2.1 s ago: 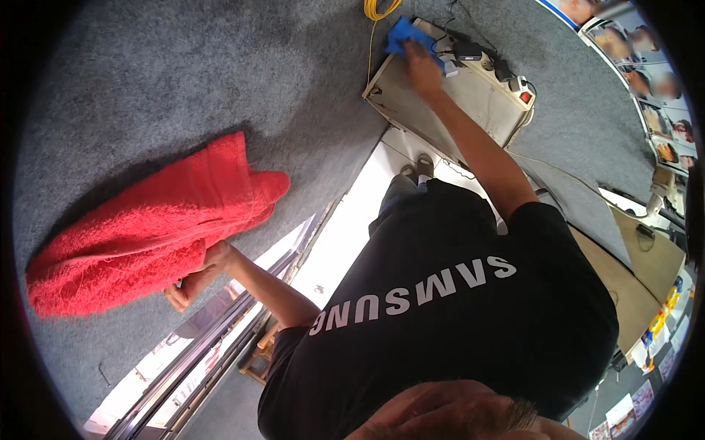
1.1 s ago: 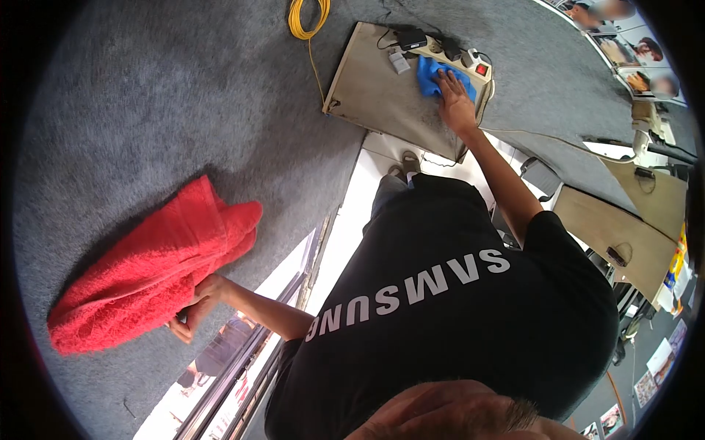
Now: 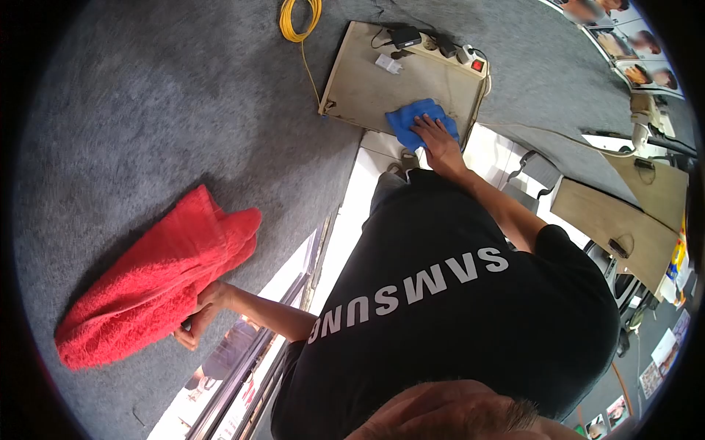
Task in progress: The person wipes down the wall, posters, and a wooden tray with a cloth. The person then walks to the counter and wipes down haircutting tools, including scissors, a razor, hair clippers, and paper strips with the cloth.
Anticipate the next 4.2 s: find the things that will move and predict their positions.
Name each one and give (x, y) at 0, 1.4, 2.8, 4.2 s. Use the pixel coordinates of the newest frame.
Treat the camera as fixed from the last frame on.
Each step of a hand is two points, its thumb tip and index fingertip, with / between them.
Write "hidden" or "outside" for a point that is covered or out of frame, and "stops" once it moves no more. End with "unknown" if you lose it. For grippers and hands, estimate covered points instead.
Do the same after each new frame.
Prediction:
blue cleaning cloth: (419, 121) (382, 116) (379, 119) (468, 85)
right hand: (427, 147)/(413, 128) (383, 140)/(366, 130) (392, 142)/(377, 136) (469, 109)/(467, 92)

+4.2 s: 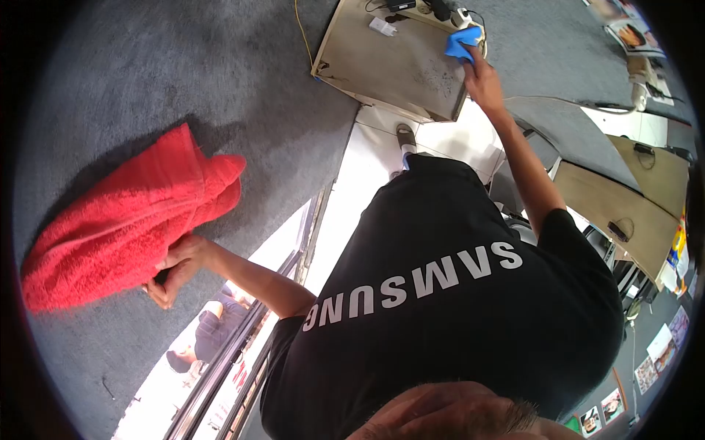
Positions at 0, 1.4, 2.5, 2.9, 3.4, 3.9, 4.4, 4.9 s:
blue cleaning cloth: (463, 43) (367, 169) (346, 95) (391, 107) (424, 130) (374, 100) (408, 117) (359, 96)
left hand: (159, 262)/(151, 275) (378, 173)/(375, 175) (371, 82)/(359, 74) (405, 101)/(396, 96) (423, 130)/(420, 123) (364, 98)/(370, 89) (388, 107)/(397, 101) (344, 94)/(352, 85)
right hand: (464, 66)/(462, 49) (418, 99)/(417, 91) (411, 91)/(416, 82) stops

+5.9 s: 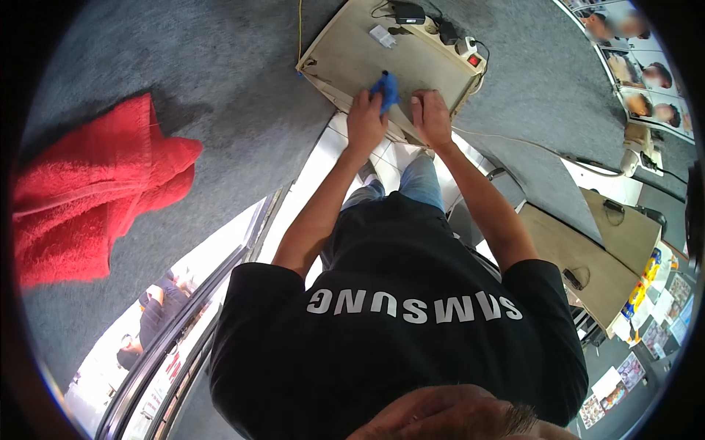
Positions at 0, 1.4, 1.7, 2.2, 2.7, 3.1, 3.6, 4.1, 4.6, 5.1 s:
blue cleaning cloth: (384, 90) (414, 255) (415, 299) (386, 334) (365, 357) (382, 384) (394, 407) (419, 402) (458, 389) (495, 384)
left hand: (385, 112)/(381, 98) (416, 253)/(421, 245) (417, 304)/(418, 297) (388, 332)/(389, 331) (360, 358)/(360, 352) (376, 387)/(373, 384) (400, 422)/(402, 420) (447, 405)/(448, 394) (460, 404)/(462, 390) (483, 391)/(479, 382)
right hand: (414, 99)/(418, 96) (436, 268)/(424, 257) (427, 303)/(414, 283) (393, 337)/(383, 324) (366, 368)/(360, 352) (381, 394)/(373, 375) (392, 412)/(387, 404) (419, 405)/(415, 399) (467, 391)/(462, 386) (501, 384)/(498, 378)

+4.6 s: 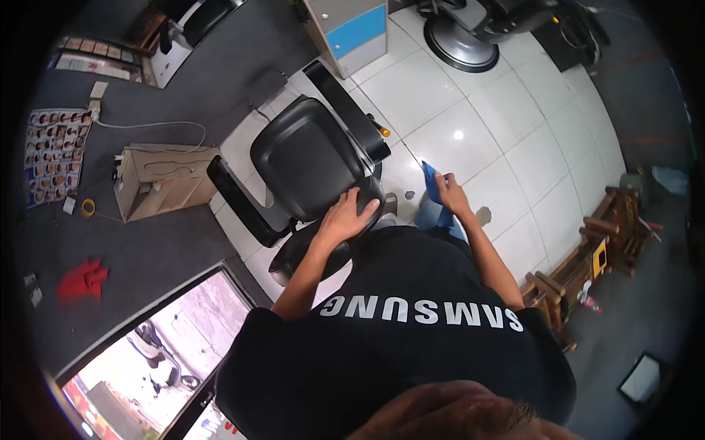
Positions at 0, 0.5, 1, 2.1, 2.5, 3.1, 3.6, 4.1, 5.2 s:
blue cleaning cloth: (434, 191) (415, 114) (376, 74) (346, 1) outside outside outside (327, 13) outside
left hand: (375, 202)/(355, 189) (386, 143)/(370, 150) (355, 71)/(362, 78) outside/(339, 12) (317, 0)/(327, 8) (329, 2)/outside outside (314, 17)/(320, 14) outside
right hand: (435, 175)/(443, 182) (411, 98)/(410, 105) (392, 67)/(382, 70) outside outside outside outside outside outside

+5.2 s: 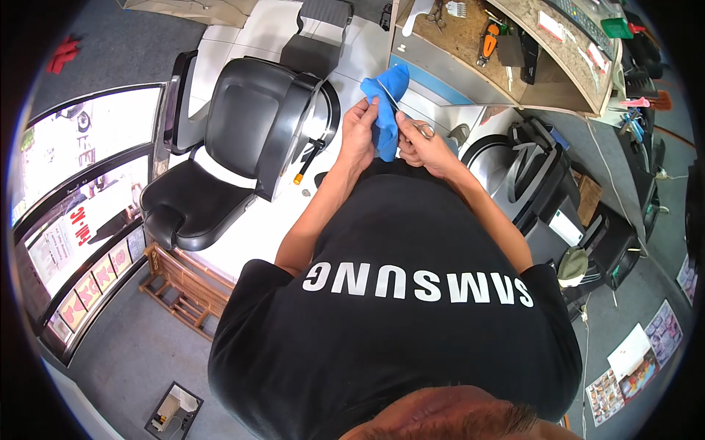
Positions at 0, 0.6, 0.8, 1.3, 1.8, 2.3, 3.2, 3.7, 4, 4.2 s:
blue cleaning cloth: (386, 106) (382, 101) (386, 103) (336, 87) (366, 115) (377, 118) (383, 110) (376, 101) (387, 99) (384, 101)
silver haircutting scissors: (398, 109) (392, 112) (396, 120) (405, 125) (387, 98) (377, 95) (412, 97) (659, 147) (644, 125) (636, 111)
left hand: (375, 99)/(385, 100) (349, 106)/(382, 103) (371, 114)/(388, 108) (320, 97)/(333, 80) (328, 98)/(375, 91) (379, 109)/(381, 109) (380, 95)/(386, 94) (377, 86)/(381, 86) (387, 85)/(390, 86) (384, 88)/(387, 89)
right hand: (401, 114)/(408, 140) (407, 94)/(403, 136) (410, 101)/(408, 139) (414, 116)/(412, 145) (388, 106)/(399, 100) (395, 131)/(392, 120) (433, 118)/(422, 113) (654, 160)/(657, 149) (653, 133)/(650, 119) (649, 120)/(643, 103)

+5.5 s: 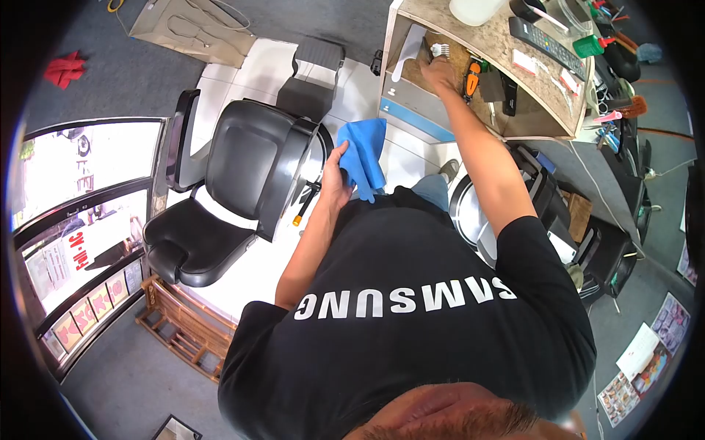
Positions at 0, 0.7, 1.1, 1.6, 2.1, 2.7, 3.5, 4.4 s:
blue cleaning cloth: (363, 154) (372, 135) (380, 146) (334, 133) (380, 145) (375, 137) (381, 148) (376, 143)
silver haircutting scissors: (425, 53) (395, 149) (390, 135) (391, 168) (390, 166) (390, 157) (391, 165) (628, 138)
left hand: (345, 143)/(357, 145) (345, 129)/(370, 128) (379, 141)/(382, 134) (314, 129)/(327, 125) (349, 143)/(378, 141) (366, 132)/(370, 131) (373, 136)/(381, 139) (366, 128)/(373, 131)
right hand: (419, 63)/(435, 60) (403, 155)/(400, 159) (397, 160)/(396, 163) (402, 177)/(401, 185) (402, 167)/(401, 183) (398, 155)/(399, 181) (394, 166)/(399, 188) (635, 146)/(635, 140)

